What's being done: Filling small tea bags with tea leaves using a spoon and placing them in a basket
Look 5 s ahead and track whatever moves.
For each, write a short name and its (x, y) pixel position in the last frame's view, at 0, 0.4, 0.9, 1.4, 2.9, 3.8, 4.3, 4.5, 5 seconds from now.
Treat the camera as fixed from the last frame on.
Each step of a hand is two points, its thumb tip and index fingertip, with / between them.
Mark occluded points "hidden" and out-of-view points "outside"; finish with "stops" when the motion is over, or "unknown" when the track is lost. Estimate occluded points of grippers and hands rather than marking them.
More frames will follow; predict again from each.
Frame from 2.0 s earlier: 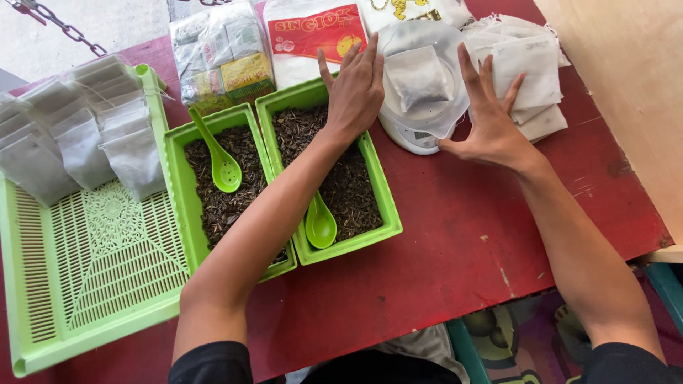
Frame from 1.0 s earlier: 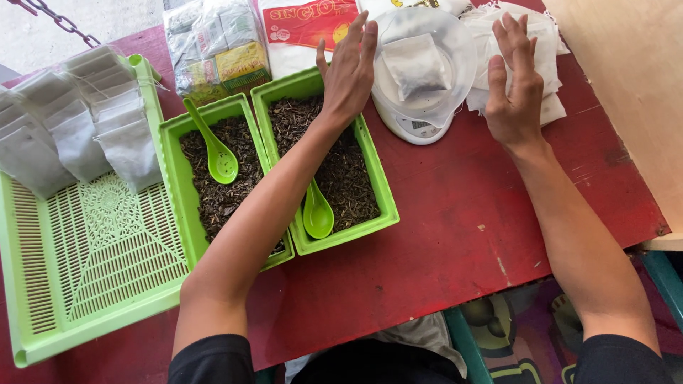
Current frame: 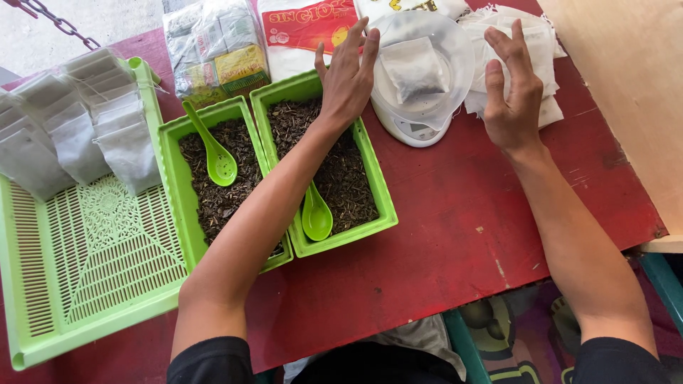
filled white tea bag: (413, 70) (413, 70) (413, 70) (413, 70) (416, 73) (437, 64) (442, 59) (442, 58) (429, 67)
left hand: (375, 38)/(371, 19) (375, 37)/(371, 20) (377, 39)/(372, 19) (411, 71)/(405, 81) (403, 87)/(400, 79) (426, 55)/(419, 56) (434, 59)/outside (430, 57)/(425, 51) (418, 63)/(408, 66)
right hand: (494, 62)/(489, 32) (492, 65)/(487, 35) (491, 67)/(479, 42) (455, 89)/(428, 84) (470, 78)/(445, 66) (461, 76)/(470, 52) (460, 76)/(467, 69) (461, 74)/(466, 69) (457, 85)/(470, 46)

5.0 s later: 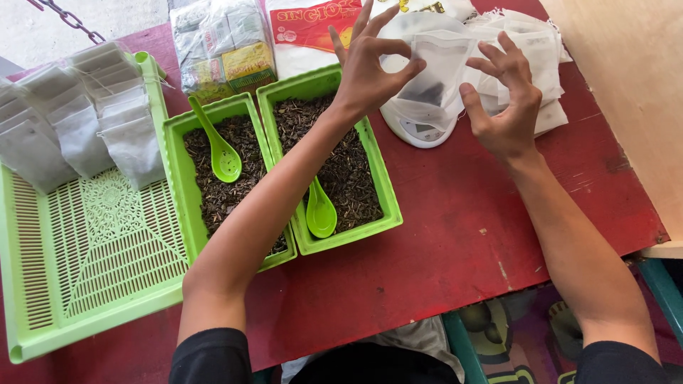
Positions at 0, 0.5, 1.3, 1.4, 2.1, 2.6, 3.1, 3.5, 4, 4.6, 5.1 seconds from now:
filled white tea bag: (437, 68) (428, 51) (428, 49) (428, 48) (426, 55) (424, 58) (429, 36) (414, 26) (408, 23) (429, 29) (430, 36)
left hand: (426, 65)/(416, 67) (422, 59)/(411, 57) (421, 65)/(408, 60) (421, 65)/(408, 60) (415, 72)/(405, 71) (411, 70)/(407, 74) (411, 48)/(405, 44) (402, 32)/(401, 25) (405, 34)/(403, 25) (415, 32)/(411, 37) (419, 32)/(406, 56)
right hand: (465, 87)/(479, 48) (466, 87)/(479, 51) (467, 87)/(472, 59) (466, 87)/(471, 60) (483, 69)/(491, 42) (430, 79)/(430, 61) (427, 61)/(427, 33) (413, 53)/(414, 34) (402, 37)/(400, 23) (426, 35)/(440, 5) (418, 26)/(429, 6)

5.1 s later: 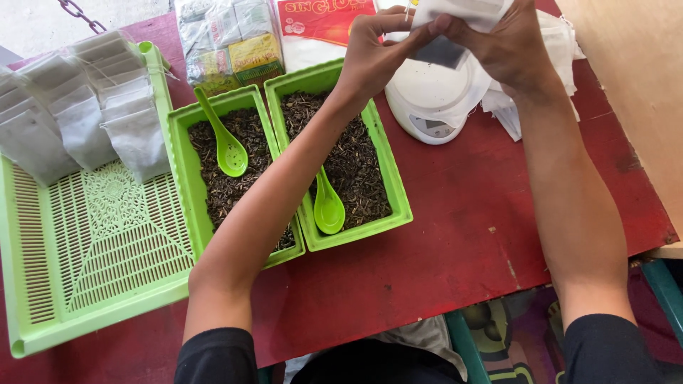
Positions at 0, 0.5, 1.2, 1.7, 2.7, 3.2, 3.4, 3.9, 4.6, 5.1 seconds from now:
filled white tea bag: (450, 28) (439, 30) (432, 23) (425, 21) (441, 17) (439, 25) (449, 29) (448, 36) (443, 48) (443, 45)
left hand: (440, 24)/(424, 48) (432, 19)/(426, 46) (423, 17)/(375, 50) (425, 25)/(406, 49) (434, 25)/(388, 51) (427, 32)/(425, 28) (426, 35)/(423, 30) (439, 55)/(426, 44) (425, 58)/(421, 48) (423, 58)/(418, 51)
right hand: (437, 18)/outside (455, 20)/outside (444, 23)/(450, 12) (432, 30)/(435, 13) (458, 16)/(480, 0) (447, 33)/(448, 13) (457, 33)/(461, 18) (455, 43)/(467, 34) (454, 52)/(476, 27) (456, 48)/(476, 16)

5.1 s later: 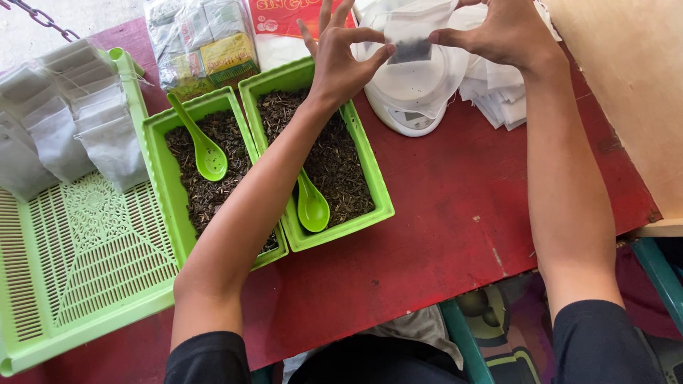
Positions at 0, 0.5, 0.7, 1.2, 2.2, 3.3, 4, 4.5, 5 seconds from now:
filled white tea bag: (414, 35) (413, 36) (414, 35) (413, 36) (419, 41) (413, 45) (411, 42) (415, 34) (417, 7)
left hand: (396, 49)/(390, 42) (395, 49)/(389, 44) (395, 50)/(389, 44) (395, 50)/(389, 45) (398, 54)/(394, 51) (397, 53)/(392, 51) (393, 49)/(388, 48) (396, 46)/(387, 46) (401, 1)/(388, 19)
right hand: (427, 37)/(444, 4) (428, 38)/(445, 5) (427, 38)/(444, 5) (427, 41)/(443, 3) (424, 47)/(446, 12) (412, 52)/(421, 40) (415, 51)/(430, 15) (424, 37)/(437, 15) unknown

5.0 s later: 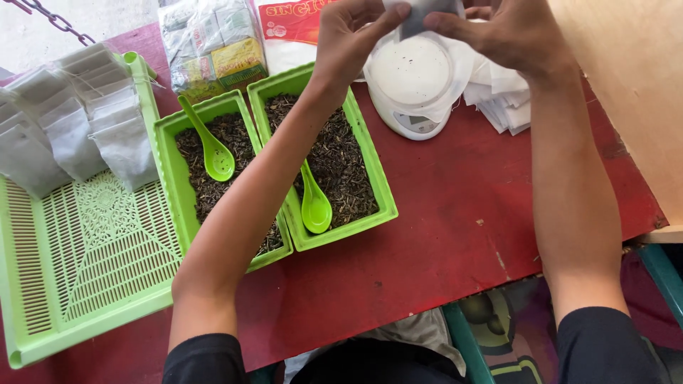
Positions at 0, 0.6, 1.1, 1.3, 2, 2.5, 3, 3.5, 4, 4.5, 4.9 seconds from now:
filled white tea bag: (423, 15) (364, 37) (284, 95) (254, 104) (109, 146) (125, 163) (144, 163) (143, 158) (139, 161) (144, 161) (145, 159)
left hand: (407, 9)/(395, 26) (359, 48)/(361, 43) (262, 112)/(256, 136) (186, 113)/(199, 108) (74, 172)/(78, 158) (99, 183)/(99, 175) (132, 182)/(109, 172) (146, 183)/(125, 186) (148, 182)/(135, 168) (142, 171)/(123, 162) (148, 173)/(137, 159)

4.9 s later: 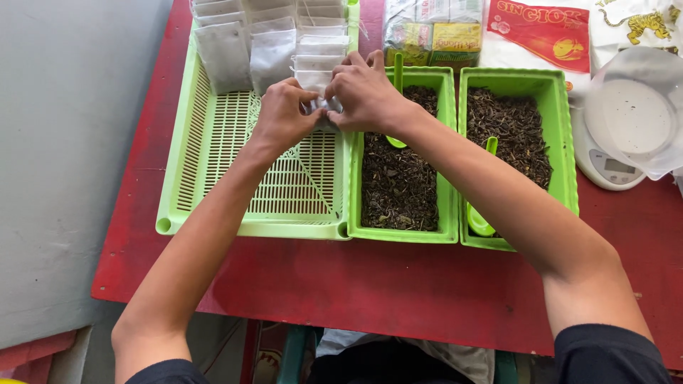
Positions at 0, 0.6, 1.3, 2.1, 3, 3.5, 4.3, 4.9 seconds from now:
left hand: (326, 113)/(322, 96) (319, 101)/(310, 86) (321, 116)/(305, 81) (329, 89)/(327, 74) (554, 120)/(553, 124) outside outside outside
right hand: (325, 119)/(327, 106) (331, 104)/(329, 86) (334, 116)/(348, 107) (366, 108)/(367, 98) (551, 132)/(544, 127) outside/(680, 103) outside outside

